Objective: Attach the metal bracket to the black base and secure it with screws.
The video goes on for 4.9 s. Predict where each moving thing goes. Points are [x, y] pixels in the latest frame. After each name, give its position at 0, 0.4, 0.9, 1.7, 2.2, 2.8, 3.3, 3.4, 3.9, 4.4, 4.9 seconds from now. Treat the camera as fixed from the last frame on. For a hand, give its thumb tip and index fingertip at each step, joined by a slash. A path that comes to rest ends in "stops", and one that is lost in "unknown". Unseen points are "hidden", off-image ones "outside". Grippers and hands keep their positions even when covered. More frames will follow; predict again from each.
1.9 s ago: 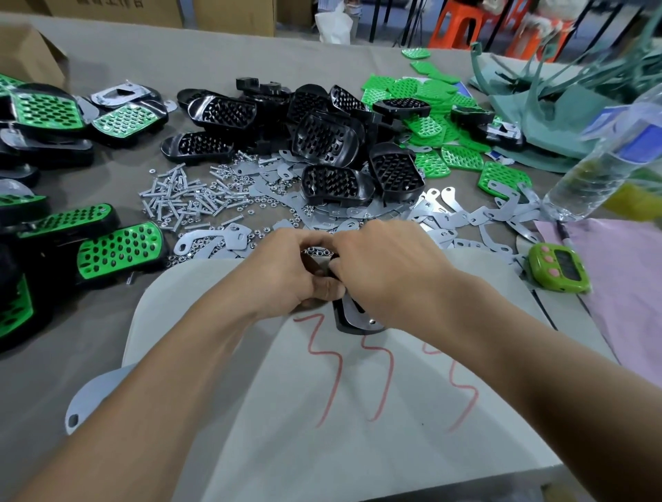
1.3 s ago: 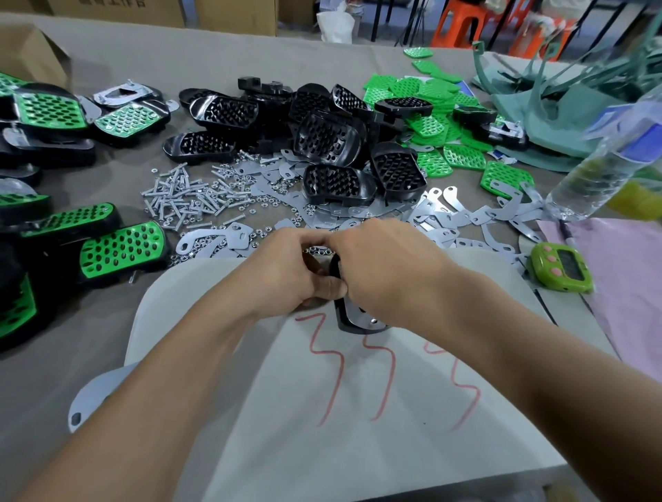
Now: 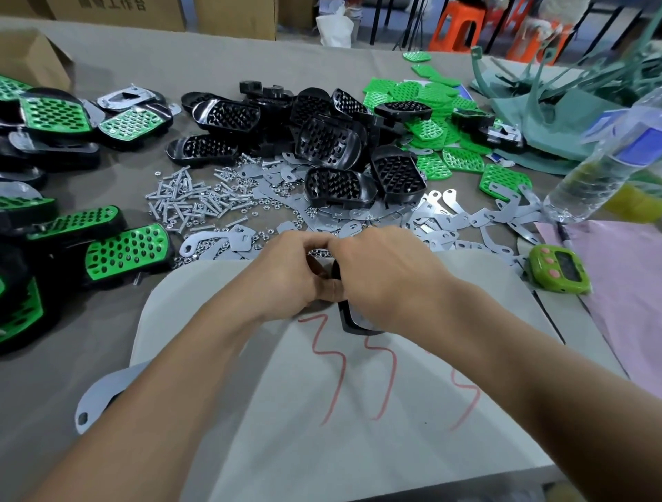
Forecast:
black pedal with metal bracket and green surface: [354, 308] [359, 300] [367, 270] [362, 246] [370, 243] [363, 239] [359, 236] stops
left hand: [343, 296]/[350, 266] [346, 293]/[351, 260] [359, 287]/[349, 220] [366, 265]/[359, 249] [373, 271]/[366, 249] [373, 260]/[365, 217] [368, 261]/[361, 218] [360, 263]/[361, 221] [368, 257]/[358, 222] [360, 260]/[357, 233] [362, 258]/[365, 227]
right hand: [361, 275]/[342, 261] [350, 259]/[368, 266] [377, 261]/[375, 231] [377, 262]/[359, 258] [367, 269]/[361, 270] [373, 255]/[364, 270] [365, 252]/[357, 262] [368, 249]/[358, 271] [362, 250]/[355, 259] [362, 247]/[361, 256] [367, 250]/[359, 269]

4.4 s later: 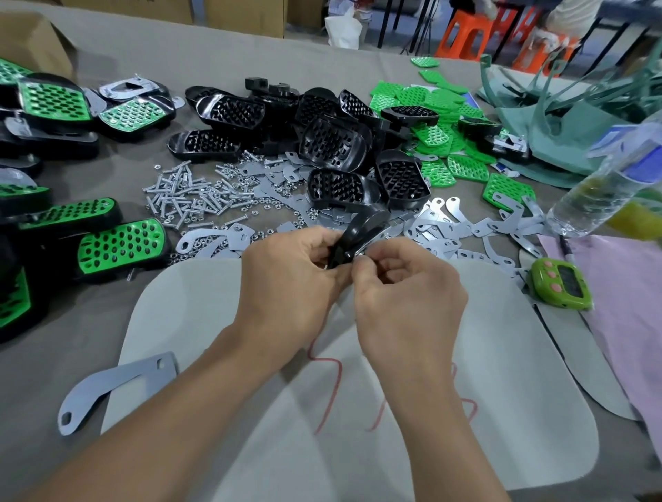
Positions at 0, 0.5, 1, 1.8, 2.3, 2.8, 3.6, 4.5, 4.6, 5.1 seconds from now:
black pedal with metal bracket and green surface: [358, 238] [358, 240] [329, 216] [332, 214] [335, 217] [329, 236] [337, 236] [341, 226] stops
left hand: [361, 266]/[359, 238] [363, 264]/[367, 232] [327, 232]/[325, 210] [322, 239]/[342, 216] [328, 242]/[341, 221] [341, 267]/[337, 227] [344, 283]/[343, 227] [338, 284]/[342, 256] [341, 282]/[342, 260] [346, 270]/[346, 258]
right hand: [363, 253]/[362, 262] [368, 256]/[359, 276] [411, 239]/[396, 235] [378, 243]/[377, 246] [373, 241]/[379, 242] [398, 270]/[384, 274] [383, 301]/[377, 309] [372, 256]/[373, 253] [375, 258]/[374, 256] [368, 264]/[367, 263]

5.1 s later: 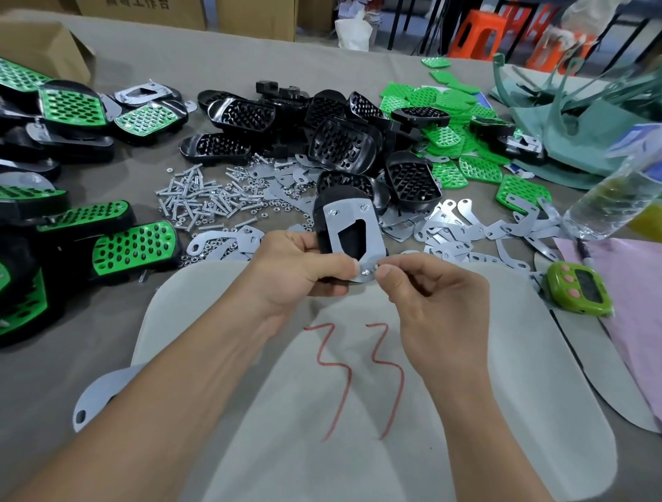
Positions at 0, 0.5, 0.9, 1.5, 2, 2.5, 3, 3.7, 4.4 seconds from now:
black pedal with metal bracket and green surface: [350, 233] [346, 235] [344, 233] [338, 224] [340, 224] [332, 219] stops
left hand: [355, 273]/[355, 261] [355, 274]/[355, 261] [356, 271]/[358, 259] [349, 258]/[351, 244] [350, 258]/[355, 245] [343, 250]/[344, 240] [339, 244]/[342, 236] [342, 243]/[342, 234] [343, 248]/[345, 240]
right hand: [378, 267]/[376, 266] [366, 277]/[364, 279] [367, 282]/[370, 280] [359, 269]/[368, 277] [365, 255]/[382, 277] [385, 285]/[366, 288] [363, 300]/[340, 242] [375, 287]/[359, 258] [370, 294]/[350, 248]

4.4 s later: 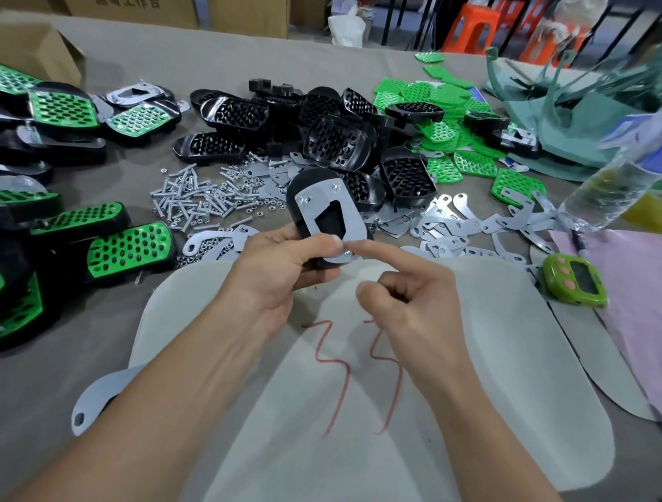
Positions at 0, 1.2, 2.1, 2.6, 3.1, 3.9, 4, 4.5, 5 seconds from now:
black pedal with metal bracket and green surface: [327, 216] [348, 212] [351, 212] [366, 218] [374, 224] [359, 210] [363, 211] [343, 205] [332, 225]
left hand: [339, 245]/[341, 237] [360, 252]/[360, 225] [353, 249]/[365, 223] [356, 256]/[365, 226] [361, 258]/[372, 229] [354, 245]/[367, 226] [358, 246]/[372, 221] [339, 243]/[352, 218] [313, 206]/[326, 225]
right hand: [366, 290]/[345, 245] [375, 249]/[372, 280] [375, 250]/[372, 269] [368, 257]/[365, 269] [371, 271]/[363, 284] [371, 260]/[361, 278] [371, 252]/[375, 279] [362, 245]/[361, 259] [334, 257]/[322, 248]

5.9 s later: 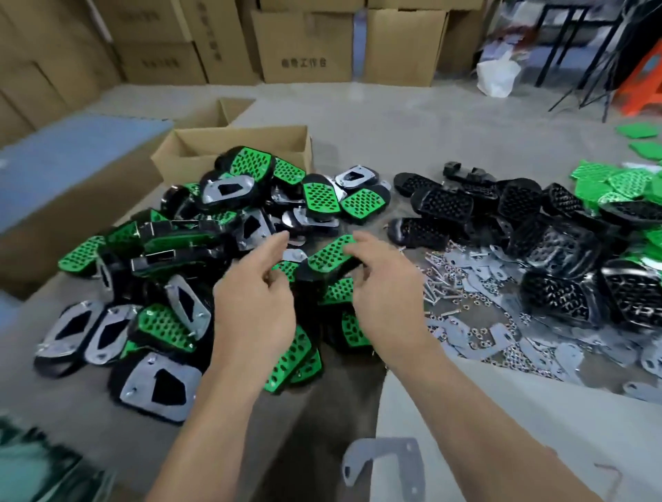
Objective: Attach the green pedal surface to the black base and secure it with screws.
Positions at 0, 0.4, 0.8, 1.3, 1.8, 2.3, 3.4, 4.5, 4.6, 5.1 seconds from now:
black pedal with metal bracket and green surface: [329, 259] [336, 270] [282, 256] [280, 254] [280, 254] [280, 254] [280, 254] hidden hidden hidden
black perforated pedal base: [419, 233] [419, 233] [419, 233] [407, 243] [437, 275] [439, 273] [398, 263] stops
black perforated pedal base: [445, 204] [445, 204] [445, 204] [445, 204] [445, 204] [436, 208] [472, 274] [533, 291] [537, 297] [526, 291]
left hand: [274, 270]/[286, 230] [345, 279]/[319, 239] [287, 260]/[263, 236] [391, 268]/[389, 248] [441, 284]/[437, 259] [448, 254]/[431, 223] [466, 280]/[471, 259] [518, 267]/[528, 269] [521, 273]/[532, 272] [512, 268]/[525, 269]
right hand: [368, 277]/[349, 246] [382, 308]/[352, 275] [415, 282]/[396, 259] [426, 268]/[408, 237] [476, 271]/[457, 259] [448, 211]/[463, 201] [521, 319]/[515, 307] outside outside [661, 292]/outside

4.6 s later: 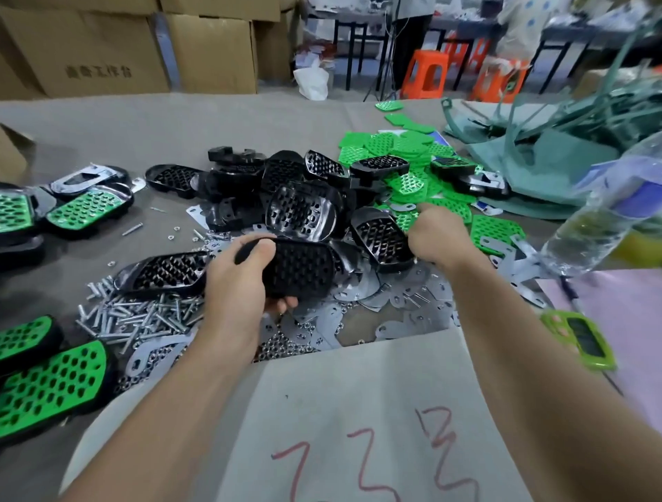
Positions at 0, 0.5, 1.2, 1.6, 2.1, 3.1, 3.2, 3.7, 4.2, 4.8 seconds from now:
black perforated pedal base: [287, 267] [276, 264] [231, 273] [231, 274] [246, 265] [262, 271] [261, 273] [264, 274] [263, 270] [267, 284]
green perforated pedal surface: [409, 221] [418, 227] [291, 251] [301, 237] [297, 254] [289, 270] [289, 272] [290, 273] [287, 268] [284, 284]
left hand: [268, 246]/[279, 241] [258, 242]/[271, 240] [221, 251]/[226, 247] [220, 245]/[227, 242] [194, 232]/[241, 229] [233, 244]/[266, 232] [239, 247]/[267, 233] [269, 283]/[273, 240] [261, 277]/[270, 233] [267, 275]/[273, 252]
right hand: [425, 235]/[421, 227] [406, 230]/[421, 221] [314, 268]/[298, 254] [319, 245]/[308, 227] [317, 255]/[306, 235] [295, 262]/[316, 249] [296, 264]/[318, 252] [293, 261]/[321, 250] [297, 255]/[310, 256] [290, 270]/[309, 267]

